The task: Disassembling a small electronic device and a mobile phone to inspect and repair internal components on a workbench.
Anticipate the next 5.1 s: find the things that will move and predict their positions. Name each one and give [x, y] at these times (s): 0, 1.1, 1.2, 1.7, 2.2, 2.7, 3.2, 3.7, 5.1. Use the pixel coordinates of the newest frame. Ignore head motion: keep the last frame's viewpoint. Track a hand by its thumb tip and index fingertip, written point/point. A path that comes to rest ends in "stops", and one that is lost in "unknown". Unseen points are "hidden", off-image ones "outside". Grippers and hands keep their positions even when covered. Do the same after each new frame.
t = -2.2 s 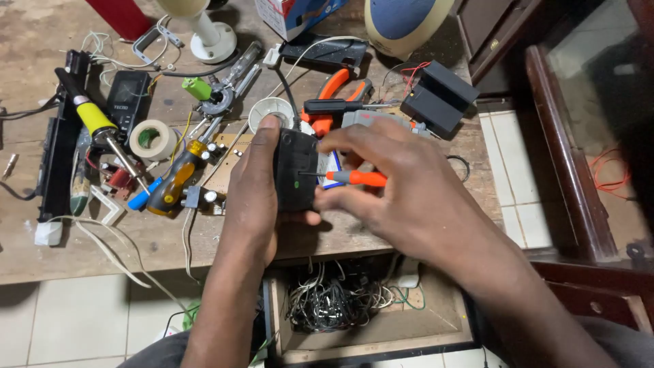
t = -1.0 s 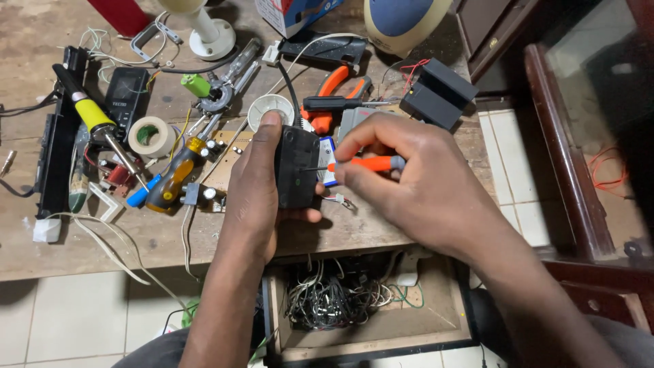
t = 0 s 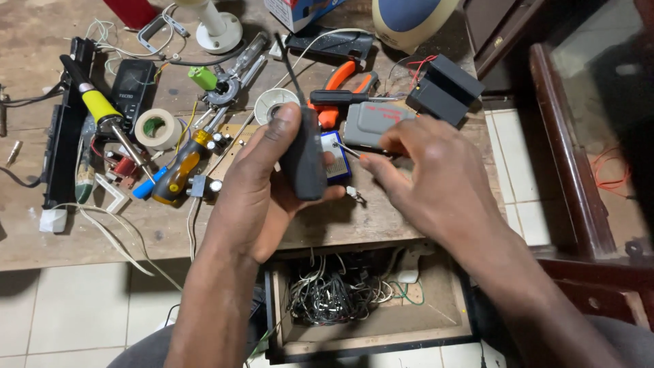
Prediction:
black battery charging dock with cut cord: [305, 153] [326, 165] [320, 167] [324, 173] [294, 179] [305, 160] [234, 154] [238, 153] [297, 136]
small orange and grey screwdriver: [376, 160] hidden hidden [388, 187] [374, 177] [388, 150] [370, 145] [351, 193] [363, 165]
left hand: [293, 113]/[306, 119] [274, 108]/[323, 136] [267, 104]/[317, 142] [285, 128]/[304, 166] [243, 111]/[311, 118] [328, 137]/[317, 139] [166, 108]/[239, 107] [182, 110]/[251, 104] [239, 98]/[283, 102]
right hand: [364, 161]/[383, 152] [324, 222]/[327, 114] [323, 225]/[312, 115] [317, 244]/[320, 125] [373, 184]/[389, 181] [400, 164]/[392, 156] [380, 135]/[374, 164] [359, 188]/[345, 200] [352, 156]/[342, 179]

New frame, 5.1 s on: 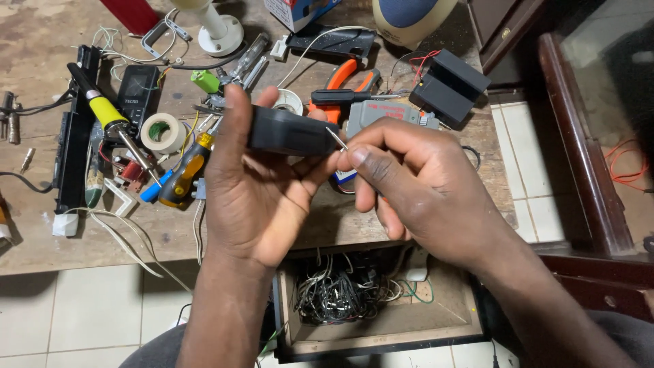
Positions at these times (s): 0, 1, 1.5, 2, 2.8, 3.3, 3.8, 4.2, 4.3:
black battery charging dock with cut cord: [291, 133] [295, 123] [299, 124] [300, 124] [307, 130] [331, 154] [325, 175] [322, 163] [319, 139]
small orange and grey screwdriver: [358, 160] [351, 153] [355, 155] [394, 175] [359, 151] [425, 159] [343, 173] [337, 160] [399, 167]
left hand: [229, 96]/[276, 99] [331, 146]/[278, 90] [338, 148]/[289, 96] [344, 152]/[276, 92] [345, 146]/[293, 108] [292, 180]/[327, 89] [280, 107]/[352, 114] [302, 117]/[325, 102] [344, 132]/[307, 86]
right hand: [346, 152]/[337, 175] [357, 155]/[351, 172] [358, 160]/[349, 176] [360, 158]/[355, 169] [356, 159]/[339, 166] [407, 129]/[369, 138] [340, 178]/[337, 168] [350, 168]/[349, 160] [370, 135]/[366, 126]

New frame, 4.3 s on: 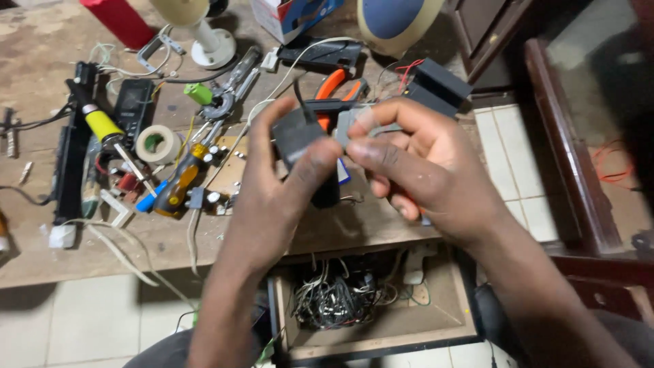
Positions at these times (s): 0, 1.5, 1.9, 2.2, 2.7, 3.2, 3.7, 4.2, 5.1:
black battery charging dock with cut cord: [307, 153] [346, 139] [345, 147] [336, 142] [345, 139] [344, 160] [345, 168] [355, 170] [337, 172]
small orange and grey screwdriver: [383, 179] [418, 160] [414, 147] [404, 162] [413, 174] [417, 190] [419, 191] [429, 185] [375, 169]
left hand: [326, 149]/[296, 102] [356, 195]/[307, 80] [366, 181]/[316, 92] [342, 165]/[316, 88] [330, 151]/[314, 96] [324, 158]/[313, 121] [338, 153]/[320, 115] [352, 160]/[330, 125] [310, 118]/[362, 146]
right hand: [355, 149]/[352, 140] [392, 123]/[387, 144] [370, 135]/[369, 146] [334, 216]/[344, 112] [378, 175]/[337, 115] [377, 179]/[333, 142] [380, 181]/[337, 157] [383, 177]/[344, 163] [333, 229]/[319, 119]

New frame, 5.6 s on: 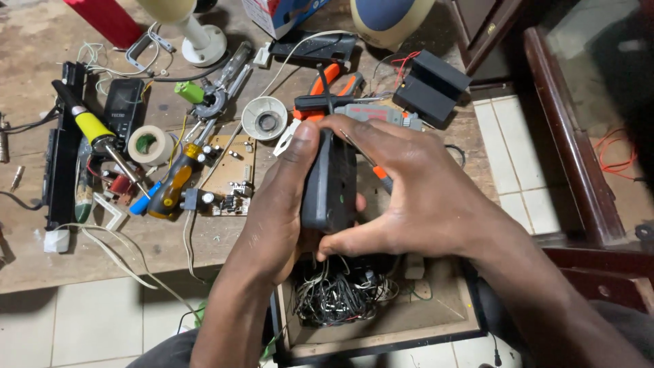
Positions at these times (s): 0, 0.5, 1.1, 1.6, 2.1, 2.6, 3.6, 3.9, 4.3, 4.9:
black battery charging dock with cut cord: [330, 181] [330, 174] [262, 155] [243, 161] [246, 152] [249, 172] [286, 187] [289, 188] [288, 197] [298, 201]
small orange and grey screwdriver: [384, 178] [378, 187] [377, 168] [332, 203] [313, 186] [316, 192] [344, 166] [343, 165] [341, 170] [344, 177]
left hand: [307, 124]/[362, 141] [299, 125]/[348, 134] [209, 123]/[277, 123] [183, 136]/[255, 134] [177, 122]/[245, 101] [185, 112]/[276, 116] [256, 159]/[303, 135] [260, 162]/[313, 145] [249, 140]/[319, 149] [269, 155]/[330, 154]
right hand: [322, 252]/[309, 126] [338, 223]/[320, 119] [331, 171]/[330, 149] [301, 201]/[298, 205] [315, 190]/[316, 198] [321, 196]/[324, 198] [350, 168]/[321, 152] [351, 172]/[331, 160] [343, 170]/[325, 172] [300, 227]/[358, 189]

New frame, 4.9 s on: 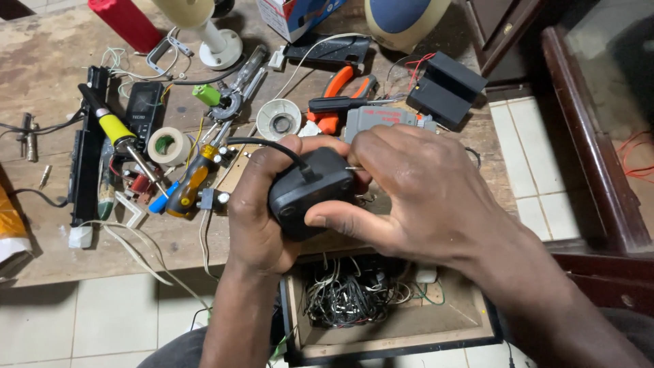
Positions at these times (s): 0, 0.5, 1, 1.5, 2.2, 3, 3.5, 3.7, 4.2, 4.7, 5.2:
black battery charging dock with cut cord: [312, 192] [317, 195] [327, 200] [330, 205] [335, 158] [298, 187] [299, 187] [298, 186] [302, 186] [312, 184] [309, 185]
small orange and grey screwdriver: [358, 169] [360, 171] [370, 179] [372, 195] [376, 198] [381, 202] [376, 210] [353, 196] [372, 220] [355, 187] [348, 189]
left hand: [284, 146]/[344, 146] [292, 157]/[343, 152] [309, 161]/[346, 160] [315, 162]/[333, 177] [349, 184]/[325, 130] [335, 207]/[279, 165] [336, 196]/[307, 165] [328, 195]/[307, 166] [333, 194]/[305, 164] [344, 195]/[304, 158] [341, 191]/[299, 162]
right hand: [314, 218]/[371, 182] [314, 216]/[378, 189] [324, 216]/[390, 200] [331, 233]/[397, 209] [345, 223]/[355, 153] [350, 196]/[344, 192] [351, 206]/[344, 201] [352, 203]/[345, 201] [347, 192]/[345, 197] [359, 194]/[352, 199] [349, 191]/[345, 193]

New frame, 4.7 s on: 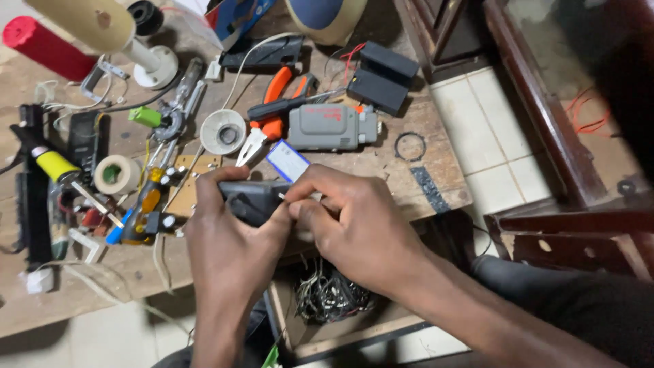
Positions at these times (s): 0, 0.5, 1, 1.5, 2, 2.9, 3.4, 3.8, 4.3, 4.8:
black battery charging dock with cut cord: [253, 201] [252, 202] [251, 206] [239, 198] [245, 197] [223, 233] [229, 233] [241, 225] [243, 223] [240, 216]
small orange and grey screwdriver: [291, 199] [289, 202] [319, 229] [316, 189] [309, 194] [310, 202] [311, 200] [285, 187] [273, 208] [296, 239]
left hand: [288, 207]/[242, 175] [285, 204]/[239, 181] [284, 200]/[237, 189] [268, 210]/[198, 180] [176, 193]/[231, 141] [154, 179]/[225, 177] [164, 176]/[234, 174] [182, 171]/[238, 174] [189, 176]/[236, 177] [178, 186]/[228, 176]
right hand: [296, 206]/[290, 213] [289, 204]/[286, 206] [291, 203]/[288, 205] [271, 208]/[274, 176] [240, 251]/[265, 171] [282, 219]/[266, 204] [278, 221]/[271, 200] [279, 191]/[254, 179] [278, 216]/[273, 215] [267, 236]/[256, 233]

